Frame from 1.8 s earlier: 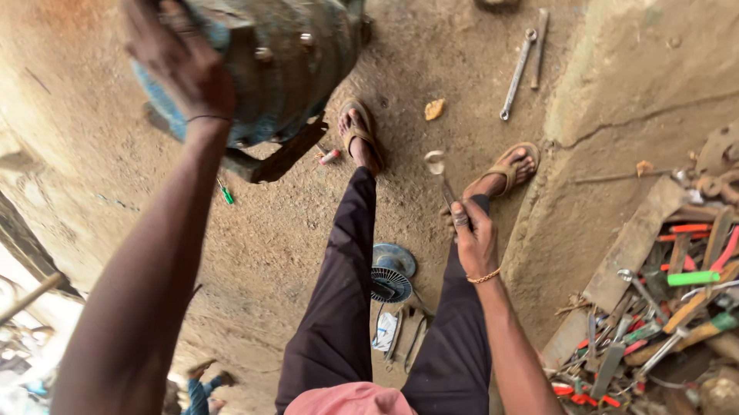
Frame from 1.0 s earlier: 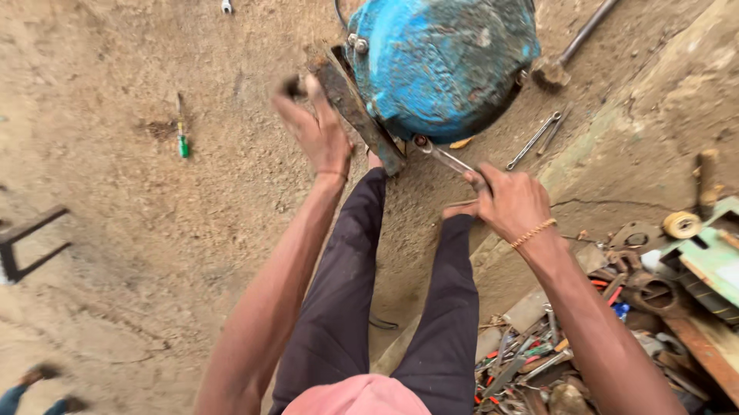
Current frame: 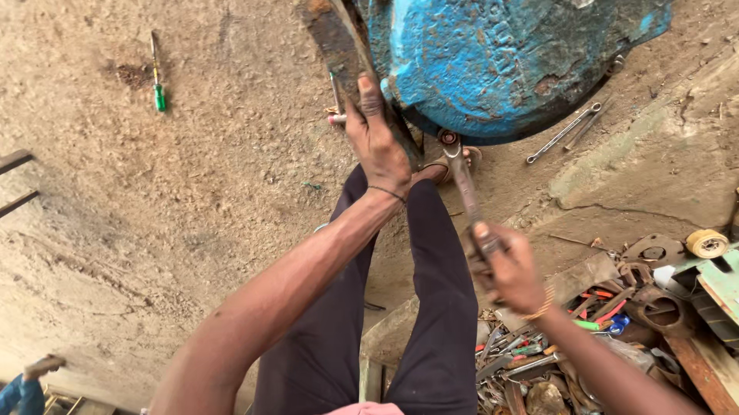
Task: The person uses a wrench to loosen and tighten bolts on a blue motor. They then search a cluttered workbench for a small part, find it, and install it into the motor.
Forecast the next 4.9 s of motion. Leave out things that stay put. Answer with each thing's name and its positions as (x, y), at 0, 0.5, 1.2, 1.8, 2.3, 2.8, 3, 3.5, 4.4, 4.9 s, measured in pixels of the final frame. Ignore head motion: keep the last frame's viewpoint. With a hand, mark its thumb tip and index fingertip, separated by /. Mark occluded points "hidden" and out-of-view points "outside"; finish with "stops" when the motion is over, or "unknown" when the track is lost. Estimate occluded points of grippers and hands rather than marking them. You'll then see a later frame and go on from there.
blue motor: (502, 60) (476, 60) (541, 74) (500, 58) (497, 66) (494, 61) (505, 73) (521, 78) (515, 84) (521, 77)
long ring wrench: (468, 196) (403, 200) (473, 241) (516, 197) (489, 213) (413, 215) (448, 228) (527, 212) (536, 219) (501, 236)
left hand: (365, 94)/(387, 86) (363, 101)/(350, 86) (382, 136)/(401, 125) (397, 93)/(422, 111) (378, 95)/(405, 104) (378, 106)/(407, 120) (394, 116)/(418, 125) (408, 113)/(410, 88) (401, 122)/(404, 100) (389, 119)/(412, 117)
right hand: (479, 231)/(471, 259) (384, 236)/(380, 228) (446, 270)/(432, 273) (528, 217)/(539, 254) (510, 249)/(503, 278) (405, 244)/(374, 253) (410, 274)/(400, 267) (549, 239)/(568, 274) (571, 243)/(587, 269) (529, 265)/(525, 297)

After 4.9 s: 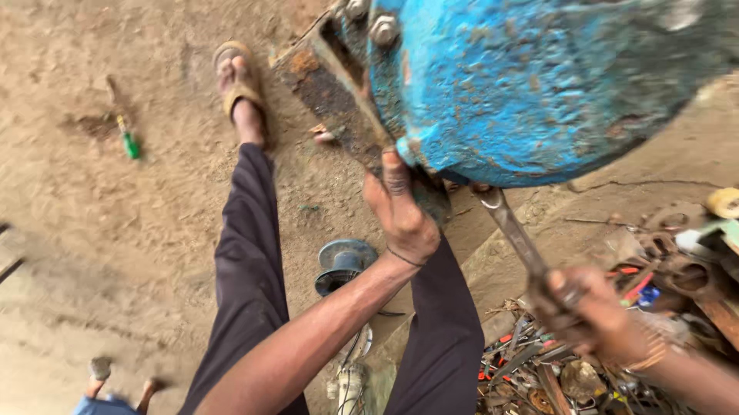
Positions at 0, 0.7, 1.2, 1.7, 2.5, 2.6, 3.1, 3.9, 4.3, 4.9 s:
blue motor: (531, 86) (532, 93) (542, 89) (541, 93) (533, 98) (532, 108) (537, 97) (552, 81) (538, 102) (537, 94)
long ring wrench: (523, 248) (458, 257) (588, 304) (638, 229) (457, 259) (447, 262) (536, 236) (560, 224) (450, 263) (490, 270)
left hand: (388, 155)/(411, 145) (412, 162)/(416, 139) (442, 166)/(402, 133) (448, 167)/(406, 133) (412, 173)/(411, 148) (404, 165)/(412, 146) (409, 154)/(407, 122) (398, 155)/(396, 123) (396, 161)/(422, 167) (404, 157)/(383, 114)
right hand: (561, 278)/(560, 312) (447, 296)/(407, 310) (578, 332)/(566, 344) (684, 258)/(682, 278) (443, 293)/(412, 314) (439, 305)/(403, 317) (564, 275)/(566, 291) (596, 255)/(603, 284) (441, 295)/(415, 308) (489, 301)/(470, 319)

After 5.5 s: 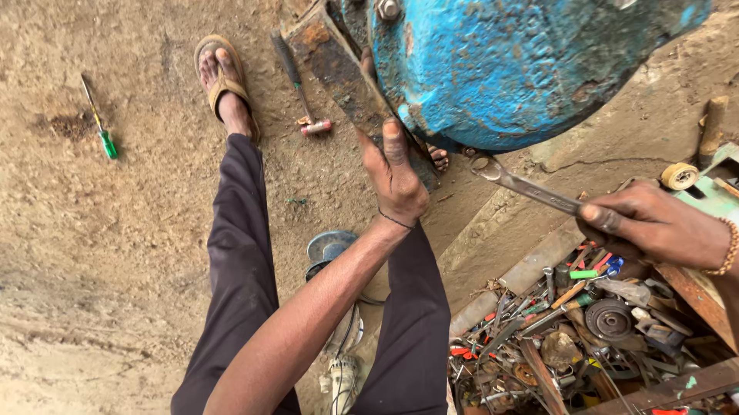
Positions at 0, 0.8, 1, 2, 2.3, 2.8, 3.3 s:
blue motor: (520, 67) (513, 56) (517, 53) (501, 21) (491, 14) stops
long ring wrench: (543, 195) (515, 203) (504, 210) (475, 222) (591, 154) (666, 26) (668, 71)
left hand: (391, 126)/(380, 91) (387, 133)/(380, 101) (377, 136)/(389, 123) (419, 141)/(388, 111) (174, 152)/(165, 110) outside outside
right hand: (587, 217)/(612, 241) (552, 227)/(563, 267) (537, 236)/(546, 273) (483, 248)/(465, 252) (561, 196)/(548, 207) (609, 93)/(615, 126) (483, 153)/(450, 154)

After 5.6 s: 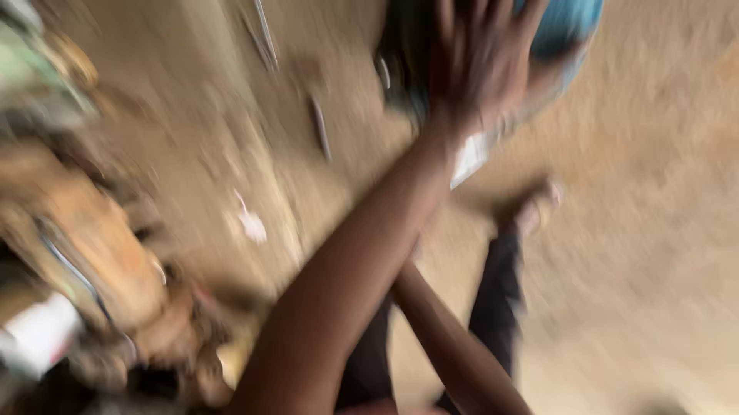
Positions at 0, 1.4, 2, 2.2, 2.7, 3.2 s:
blue motor: (497, 52) (444, 24) (454, 37) (458, 61) (463, 64) (463, 72)
open-ended silver wrench: hidden outside (615, 181) (580, 161) (550, 119) (548, 116)
left hand: (578, 52)/outside (555, 56)/outside (546, 78)/outside (548, 76)/outside (543, 89)/outside (560, 94)/outside
right hand: (411, 199)/(395, 211) outside (564, 188)/(535, 192) (541, 159)/(532, 183) (526, 141)/(531, 179) (527, 141)/(532, 174)

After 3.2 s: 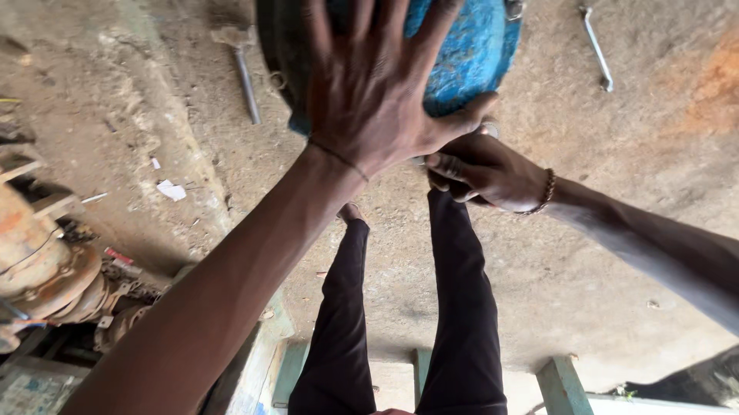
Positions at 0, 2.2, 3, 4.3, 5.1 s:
blue motor: (390, 58) (386, 71) (390, 31) (368, 45) (382, 38)
open-ended silver wrench: (436, 163) (418, 179) (389, 186) (409, 196) (376, 196)
left hand: (475, 114)/outside (455, 130)/(456, 11) (463, 118)/outside (391, 155)/(406, 154) (367, 155)/(379, 152)
right hand: (439, 159)/(444, 191) (415, 171)/(407, 203) (405, 179)/(380, 199) (426, 196)/(411, 181) (393, 160)/(384, 171)

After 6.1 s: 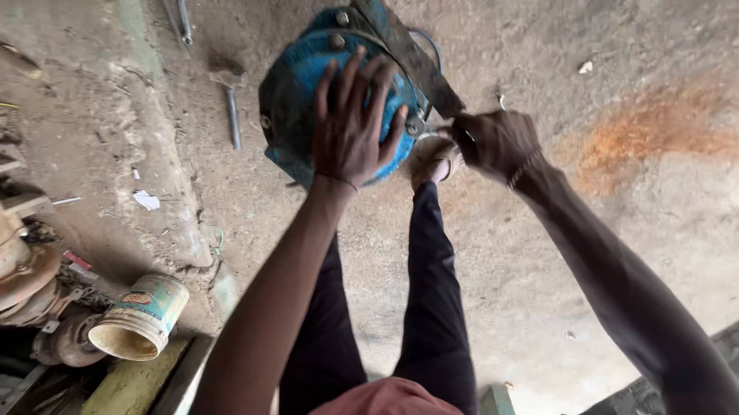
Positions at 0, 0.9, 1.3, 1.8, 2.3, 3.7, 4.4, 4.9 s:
blue motor: (344, 98) (340, 111) (341, 109) (342, 110) (342, 118) (339, 115) (338, 112) hidden
open-ended silver wrench: (445, 131) (446, 134) (440, 140) (454, 141) (449, 159) (439, 138) (436, 157) (466, 189)
left hand: (404, 104)/(389, 62) (405, 105)/(393, 62) (421, 153)/(430, 108) (412, 155)/(434, 131) (412, 166)/(439, 144) (407, 156)/(408, 119) (409, 146)/(432, 106) unknown
right hand: (455, 128)/(453, 134) (440, 137)/(449, 153) (431, 136)/(453, 153) (444, 140)/(460, 172) (447, 155)/(461, 184) (437, 140)/(432, 151) (434, 174)/(422, 159) (474, 189)/(465, 199)

